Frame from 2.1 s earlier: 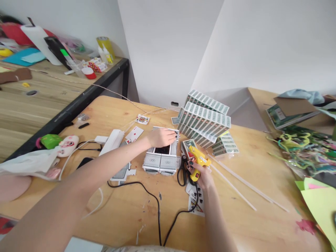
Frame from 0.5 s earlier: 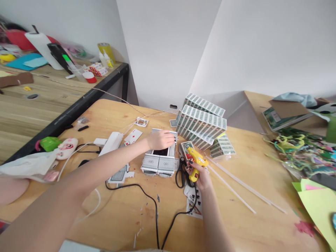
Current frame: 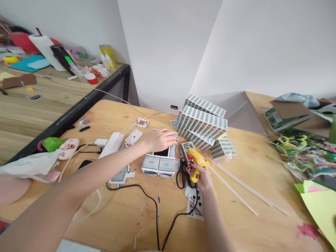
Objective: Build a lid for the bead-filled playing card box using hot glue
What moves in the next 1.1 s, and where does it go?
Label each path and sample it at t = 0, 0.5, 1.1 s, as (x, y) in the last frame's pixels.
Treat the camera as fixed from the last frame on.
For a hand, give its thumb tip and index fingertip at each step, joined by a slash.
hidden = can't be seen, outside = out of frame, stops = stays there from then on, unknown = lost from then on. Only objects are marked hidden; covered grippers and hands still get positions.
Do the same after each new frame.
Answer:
left hand: (171, 143)/(176, 144) (176, 143)/(175, 144) (156, 142)/(160, 129)

